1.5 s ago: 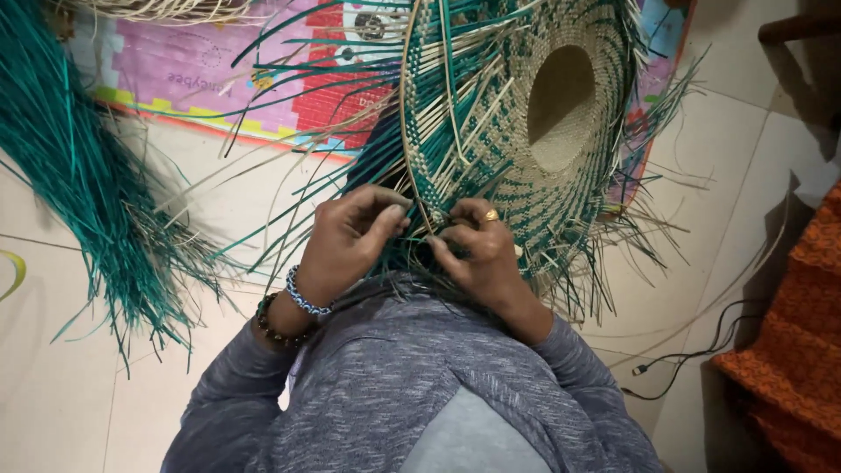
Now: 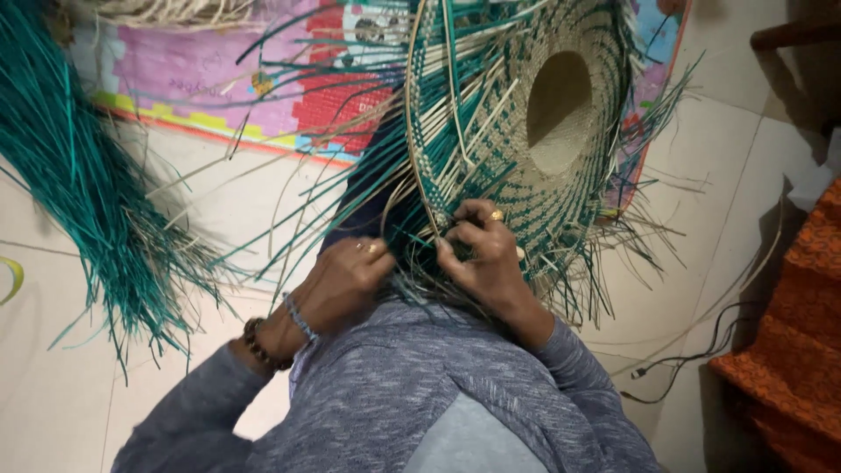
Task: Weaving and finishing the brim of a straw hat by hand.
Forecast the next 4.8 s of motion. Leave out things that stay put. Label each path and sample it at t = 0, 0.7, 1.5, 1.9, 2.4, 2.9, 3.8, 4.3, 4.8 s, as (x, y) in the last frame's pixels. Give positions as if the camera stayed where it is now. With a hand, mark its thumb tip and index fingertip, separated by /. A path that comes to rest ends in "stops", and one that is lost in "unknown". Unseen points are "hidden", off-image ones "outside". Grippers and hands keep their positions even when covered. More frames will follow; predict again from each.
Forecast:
left hand: (388, 263)/(382, 270) (382, 355)/(395, 345) (394, 199)/(389, 197) (395, 198)/(405, 183) (400, 193)/(415, 187) (404, 195)/(413, 190) (269, 263)/(264, 260) (235, 328)/(240, 331) (408, 237)/(424, 224)

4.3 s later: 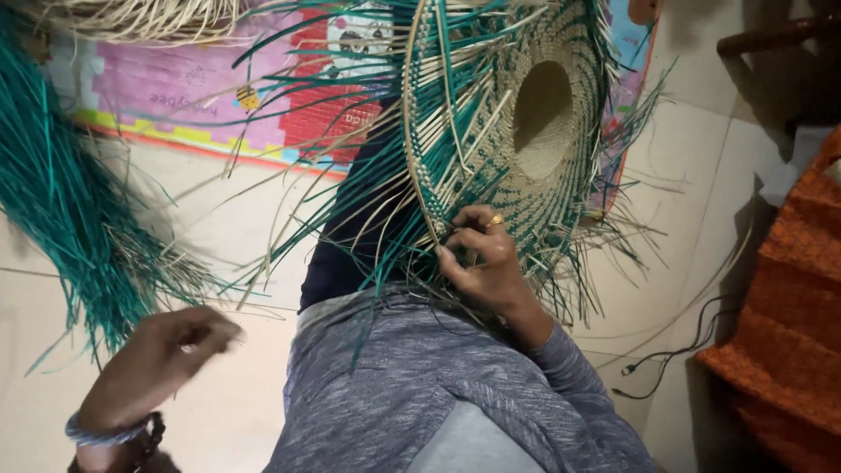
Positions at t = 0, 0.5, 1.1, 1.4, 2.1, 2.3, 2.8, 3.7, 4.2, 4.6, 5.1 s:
left hand: (232, 338)/(237, 341) (404, 242)/(420, 229) (425, 226)/(418, 224) (419, 225)/(421, 218) (412, 215)/(420, 219) (409, 221)/(417, 213) (407, 245)/(422, 232) (427, 258)/(431, 243) (424, 225)/(428, 216) (419, 225)/(426, 218) (429, 226)/(432, 212)
right hand: (440, 254)/(452, 257) (442, 251)/(450, 250) (447, 251)/(451, 252) (441, 257)/(447, 253) (437, 259)/(451, 258) (437, 260)/(449, 260) (440, 259)/(450, 259) (447, 250)/(458, 241) (451, 248)/(452, 231) (454, 240)/(453, 227) (452, 234)/(458, 226)

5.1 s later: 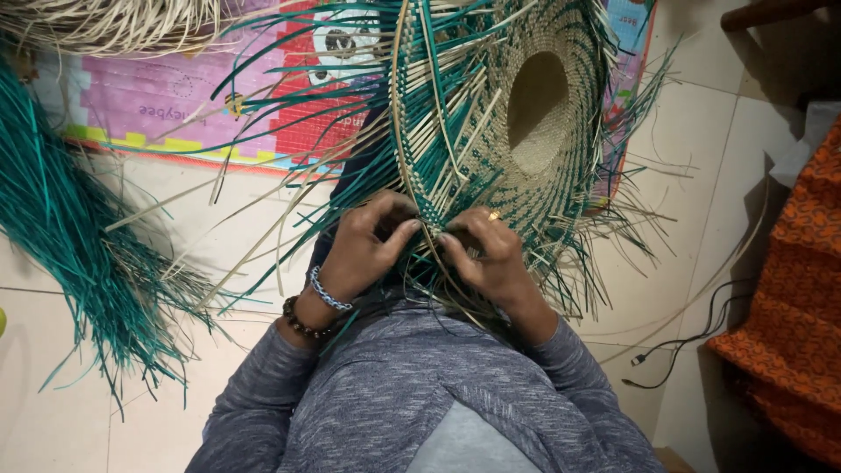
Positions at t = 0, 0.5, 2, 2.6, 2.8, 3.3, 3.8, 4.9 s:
teal and natural woven straw hat: (501, 134) (501, 134) (500, 123) (504, 127) (504, 129) (508, 132) (505, 118) (508, 117)
left hand: (416, 225)/(418, 212) (415, 210)/(409, 204) (419, 201)/(414, 211) (429, 203)/(419, 211) (430, 215)/(423, 217) (419, 199)/(410, 206) (426, 180)/(415, 192) (279, 263)/(283, 250)
right hand: (442, 232)/(447, 224) (445, 231)/(445, 225) (478, 240)/(443, 218) (501, 252)/(469, 229) (500, 254)/(468, 230) (500, 250)/(470, 223) (444, 285)/(447, 268) (497, 270)/(499, 263)

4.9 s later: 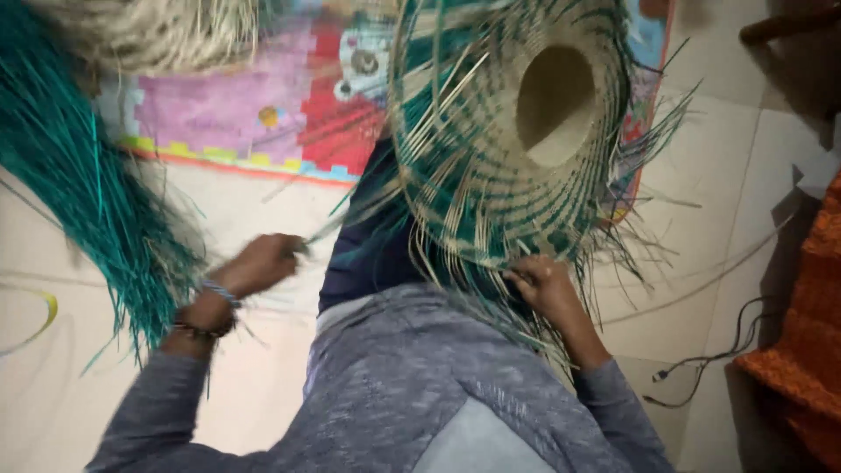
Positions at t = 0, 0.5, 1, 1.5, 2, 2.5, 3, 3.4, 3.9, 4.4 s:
left hand: (296, 266)/(301, 255) (392, 216)/(401, 205) (380, 238)/(370, 241) (255, 277)/(257, 256) (385, 157)/(385, 161) (412, 155)/(411, 152) (412, 166)/(411, 165) (408, 159)/(405, 166) (415, 167)/(413, 172) (417, 178)/(415, 172)
right hand: (509, 278)/(512, 271) (517, 279)/(517, 271) (514, 275)/(518, 268) (516, 289)/(517, 280) (516, 291)/(512, 279) (514, 295)/(512, 284) (481, 246)/(475, 224) (416, 221)/(422, 210) (427, 214)/(426, 206) (453, 211)/(441, 190)

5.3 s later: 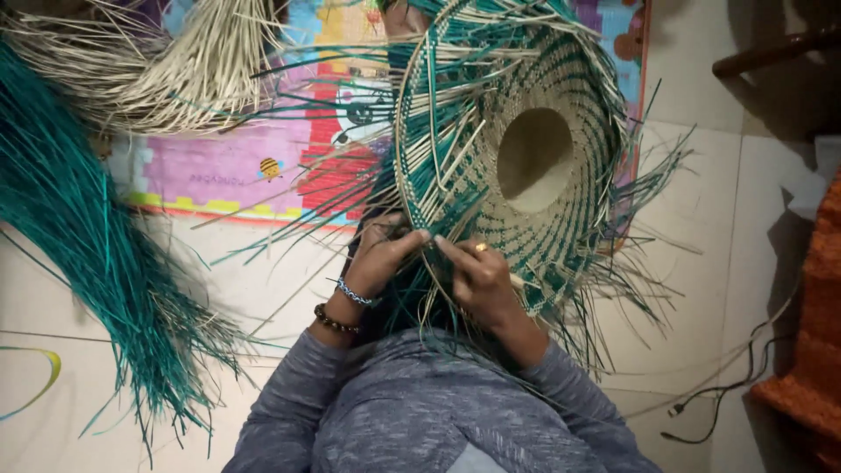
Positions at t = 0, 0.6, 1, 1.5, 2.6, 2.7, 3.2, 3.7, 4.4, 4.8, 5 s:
teal and natural woven straw hat: (510, 168) (503, 178) (506, 180) (514, 174) (535, 165) (534, 166) (517, 180) (512, 180) stops
left hand: (428, 239)/(424, 229) (431, 240)/(423, 233) (421, 234)/(416, 234) (412, 219)/(410, 218) (405, 221)/(409, 223) (405, 218)/(409, 222) (429, 235)/(425, 230) (426, 232)/(424, 229) (434, 242)/(425, 239) (428, 236)/(424, 239) (426, 238)/(424, 236)
right hand: (460, 261)/(436, 240) (456, 259)/(441, 246) (454, 272)/(434, 255) (454, 274)/(432, 256) (441, 281)/(431, 257) (438, 281)/(430, 257) (457, 268)/(442, 248) (471, 262)/(443, 242) (466, 268)/(445, 247) (461, 260)/(446, 248) (459, 256)/(447, 248)

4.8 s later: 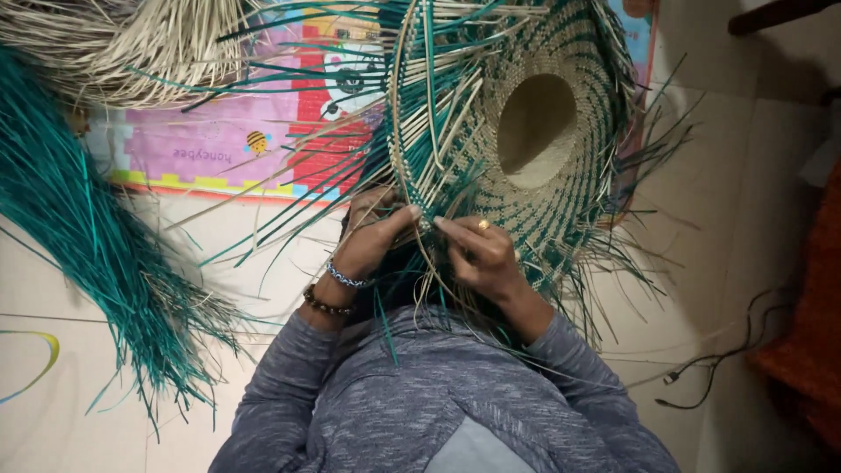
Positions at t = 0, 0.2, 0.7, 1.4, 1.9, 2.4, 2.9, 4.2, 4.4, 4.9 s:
left hand: (419, 209)/(415, 213) (417, 211)/(415, 210) (428, 236)/(407, 214) (403, 204)/(415, 196) (420, 224)/(418, 217) (405, 236)/(405, 230) (403, 217)/(407, 212) (401, 192)/(403, 211) (404, 192)/(402, 212) (401, 188)/(401, 203)
right hand: (454, 234)/(438, 222) (452, 230)/(439, 222) (434, 225)/(436, 217) (444, 218)/(440, 210) (445, 223)/(442, 215) (446, 222)/(446, 215) (446, 220)/(445, 212) (460, 228)/(436, 203) (479, 240)/(447, 211) (522, 260)/(493, 237)

